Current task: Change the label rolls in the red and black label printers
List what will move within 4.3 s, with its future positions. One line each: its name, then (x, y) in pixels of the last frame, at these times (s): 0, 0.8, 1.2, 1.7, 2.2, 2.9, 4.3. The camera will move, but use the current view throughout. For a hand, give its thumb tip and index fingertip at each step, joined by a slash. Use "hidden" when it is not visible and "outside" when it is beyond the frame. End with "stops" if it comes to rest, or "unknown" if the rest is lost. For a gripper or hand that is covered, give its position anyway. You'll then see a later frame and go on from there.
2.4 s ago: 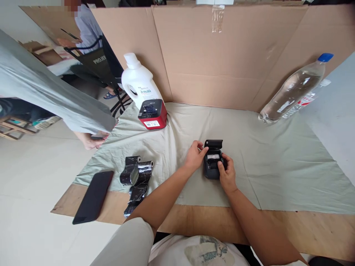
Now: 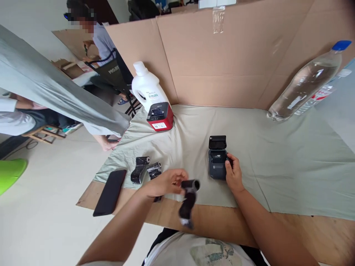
black label printer: (217, 160) (218, 159) (218, 159) (219, 159) (221, 160) (221, 163) (273, 127)
black patterned label roll: (190, 192) (220, 158) (220, 158) (221, 158) (221, 160) hidden hidden
left hand: (186, 194)/(187, 185) (216, 159)/(217, 153) (217, 159)/(216, 154) (218, 157)/(216, 151) (211, 149)/(211, 144) (212, 154)/(215, 149) (211, 190)/(217, 176)
right hand: (228, 161)/(227, 155) (227, 162)/(223, 158) (228, 161)/(226, 155) (231, 160)/(227, 154) (231, 161)/(229, 157) (228, 165)/(226, 158) (267, 130)/(280, 121)

